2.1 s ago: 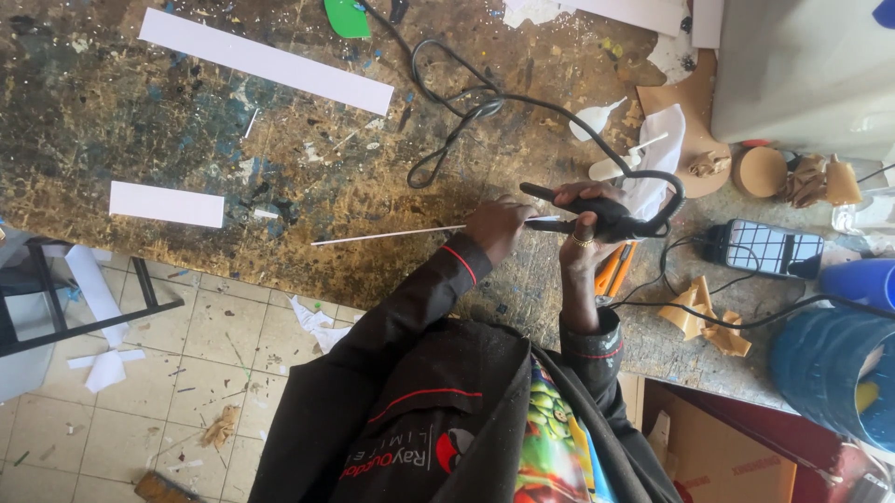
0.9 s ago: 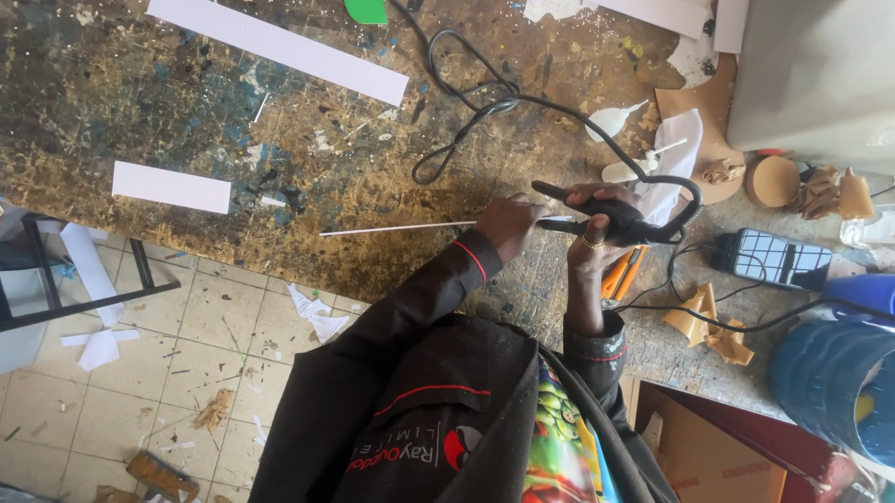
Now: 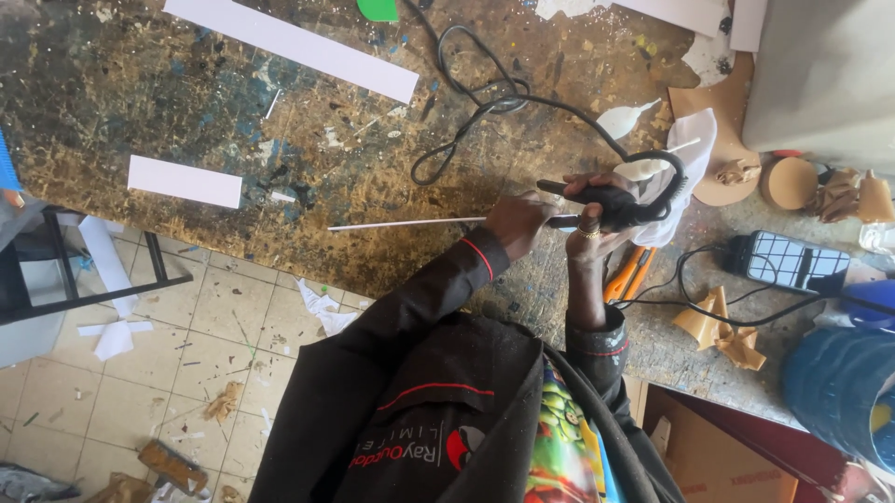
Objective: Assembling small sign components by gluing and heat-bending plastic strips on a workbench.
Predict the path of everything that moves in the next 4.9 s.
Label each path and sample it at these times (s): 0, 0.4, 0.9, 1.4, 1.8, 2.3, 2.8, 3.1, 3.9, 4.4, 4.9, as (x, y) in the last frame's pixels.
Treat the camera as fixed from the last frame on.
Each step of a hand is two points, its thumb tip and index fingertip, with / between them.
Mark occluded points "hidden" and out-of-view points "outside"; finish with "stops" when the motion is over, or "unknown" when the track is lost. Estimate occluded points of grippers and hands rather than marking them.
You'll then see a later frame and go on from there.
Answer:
left hand: (536, 220)/(552, 221) (536, 220)/(554, 221) (551, 232)/(552, 220) (554, 227)/(554, 222) (553, 226)/(552, 225) (551, 218)/(556, 222) (553, 218)/(553, 226) (562, 210)/(560, 218) (532, 220)/(550, 224) stops
right hand: (592, 210)/(592, 181) (592, 208)/(593, 179) (594, 204)/(596, 174) (594, 204)/(596, 174) (595, 202)/(596, 171) (596, 204)/(597, 173) (598, 202)/(600, 174) (590, 197)/(595, 171) (591, 202)/(596, 170) (594, 207)/(590, 178) (605, 203)/(615, 172)

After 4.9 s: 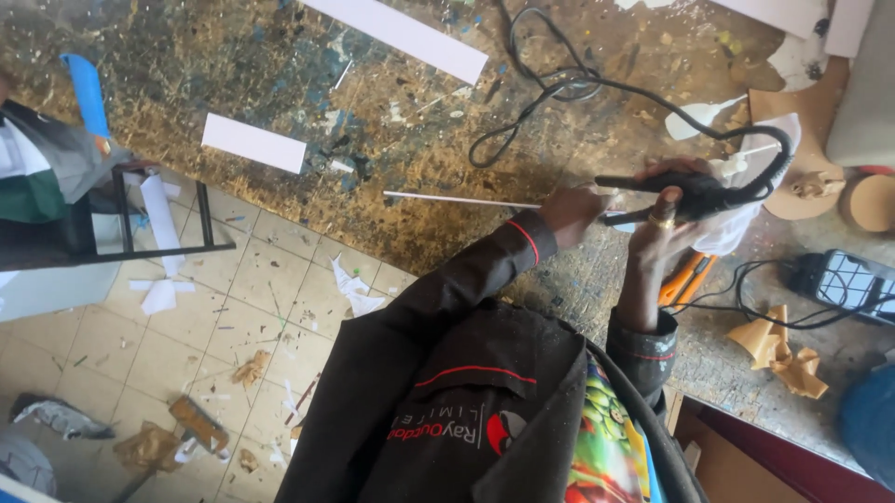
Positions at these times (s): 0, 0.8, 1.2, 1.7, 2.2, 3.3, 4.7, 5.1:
black corded heating tongs: (682, 193) (747, 148) (616, 89) stops
long white plastic strip: (503, 204) (496, 208) (456, 219) (472, 203) (475, 203) (495, 220) (527, 223) (548, 222)
left hand: (577, 213)/(605, 210) (587, 236)/(598, 222) (541, 237)/(563, 227) (549, 223)/(569, 217) (477, 216)/(481, 187) (488, 220)/(496, 224) (518, 224)/(540, 219) (521, 226)/(549, 222)
right hand: (674, 194)/(686, 166) (798, 125)/(799, 109) (668, 49)/(655, 56) (599, 241)/(601, 213) (588, 228)/(587, 220) (591, 232)/(595, 239) (606, 229)/(606, 229) (619, 226)/(610, 226)

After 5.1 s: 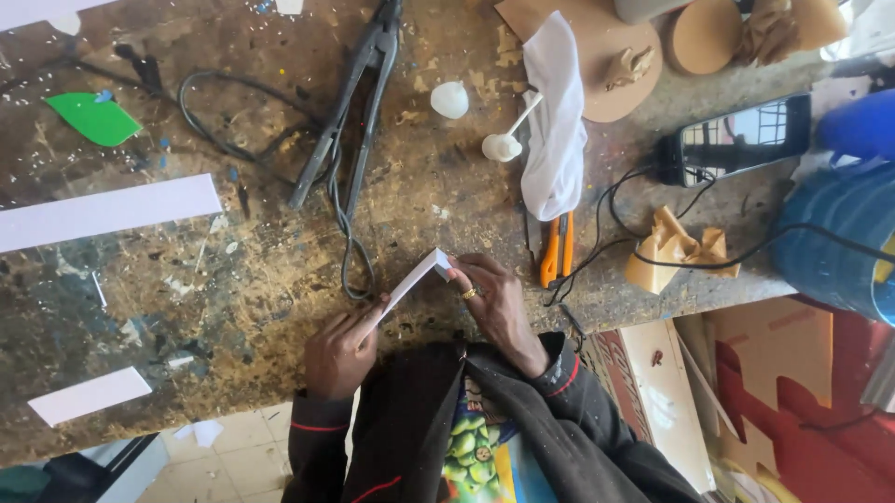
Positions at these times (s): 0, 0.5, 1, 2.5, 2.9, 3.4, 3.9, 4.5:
black corded heating tongs: (355, 105) (355, 105) (355, 105) (355, 105) (355, 105) (355, 105) (355, 105) (326, 87)
long white plastic strip: (380, 312) (380, 308) (378, 312) (364, 324) (359, 307) (361, 313) (367, 330) (351, 327)
left hand: (366, 320)/(387, 300) (373, 311)/(392, 291) (385, 300)/(402, 277) (422, 260)/(420, 253) (423, 250)/(425, 242) (426, 256)/(424, 244) (366, 243)/(344, 240) (292, 209)/(269, 199)
right hand: (447, 273)/(444, 270) (446, 268)/(447, 260) (446, 266)/(445, 267) (446, 278)/(445, 281) (454, 275)/(449, 277) (464, 265)/(455, 270) (448, 281)/(457, 278) (454, 294)/(454, 300)

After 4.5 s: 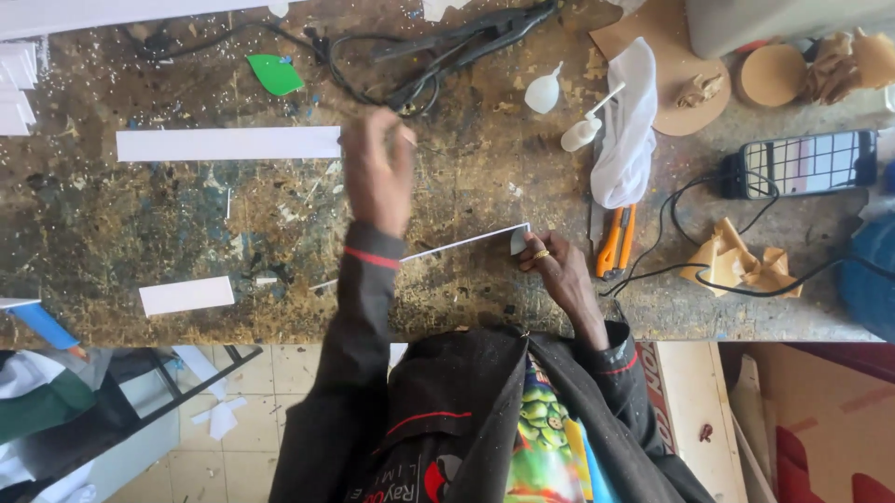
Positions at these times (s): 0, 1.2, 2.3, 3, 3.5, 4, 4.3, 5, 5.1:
black corded heating tongs: (461, 45) (419, 56) stops
long white plastic strip: (427, 253) (421, 200) (414, 211) (411, 216) (414, 218) (422, 231) stops
left hand: (411, 133)/(398, 120) (497, 214)/(499, 219) (489, 211)/(490, 210) (492, 217)/(489, 214) (498, 215)/(492, 216) (497, 215)/(494, 215) (497, 213)/(495, 211) stops
right hand: (523, 235)/(519, 251) (504, 235)/(518, 237) (532, 218)/(502, 244) (526, 215)/(503, 240) (519, 201)/(501, 232) (519, 200)/(500, 224) (518, 198)/(501, 224) (520, 207)/(501, 228) (520, 208)/(500, 228)

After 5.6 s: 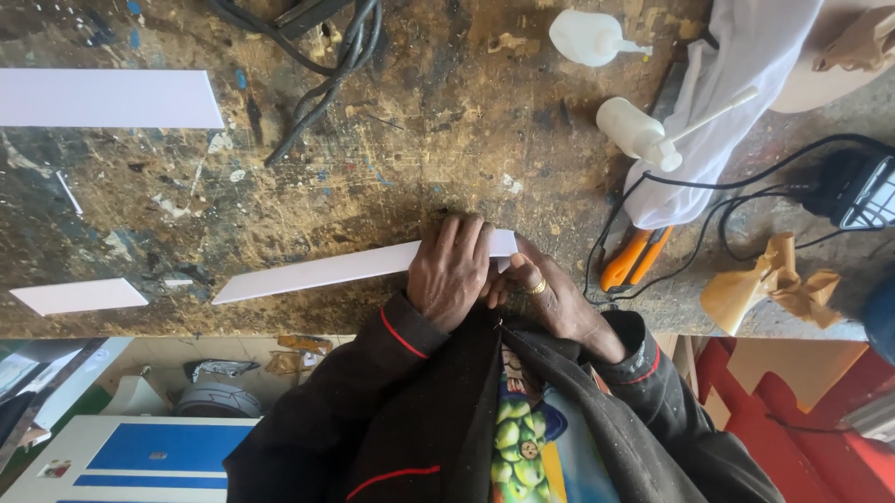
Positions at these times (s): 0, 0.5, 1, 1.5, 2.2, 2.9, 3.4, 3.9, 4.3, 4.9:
small translucent glue bottle with short nozzle: (587, 38) (587, 38) (587, 38) (587, 38) (500, 370) (480, 311) (476, 320) (474, 325) (473, 331) (551, 179)
left hand: (484, 232)/(485, 226) (484, 238)/(482, 231) (471, 239)/(480, 225) (463, 253)/(483, 243) (476, 236)/(483, 236) (496, 232)/(482, 229) (495, 230)/(485, 226) (491, 233)/(480, 231) (491, 232)/(480, 227) (476, 231)/(480, 219)
right hand: (518, 254)/(487, 261) (519, 262)/(484, 268) (526, 272)/(503, 289) (556, 92)/(610, 54) (500, 387)/(482, 378) (480, 322)/(456, 322) (476, 326)/(454, 336) (475, 331)/(452, 339) (473, 347)/(448, 346) (531, 207)/(564, 191)

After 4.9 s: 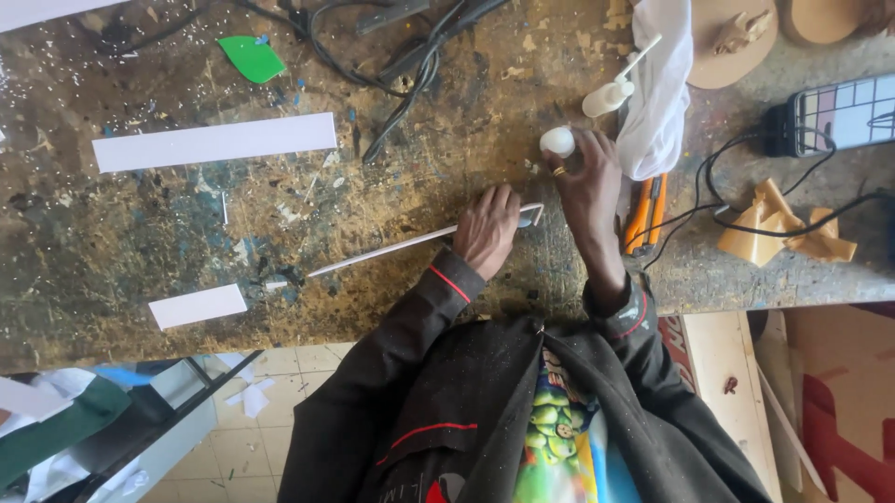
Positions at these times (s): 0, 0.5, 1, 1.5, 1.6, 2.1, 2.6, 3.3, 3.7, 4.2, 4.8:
long white plastic strip: (429, 236) (433, 229) (429, 207) (440, 207) (442, 209) (441, 222) (444, 239) (451, 231) (451, 225) (452, 218) (454, 215)
left hand: (511, 215)/(512, 200) (515, 218)/(517, 202) (518, 204)/(518, 194) (516, 186)/(512, 187) (515, 189)/(514, 184) (506, 198)/(503, 200) (503, 207)/(499, 208) (508, 199)/(507, 191) (512, 189)/(510, 184) (516, 186)/(513, 182) (521, 186)/(517, 179)
right hand: (546, 157)/(567, 140) (550, 186)/(534, 232) (545, 189)/(528, 222) (545, 182)/(525, 218) (547, 183)/(526, 216) (551, 187)/(531, 222) (551, 190)/(529, 224) (551, 186)/(524, 215) (548, 184)/(523, 210) (549, 178)/(522, 211) (552, 176)/(524, 208)

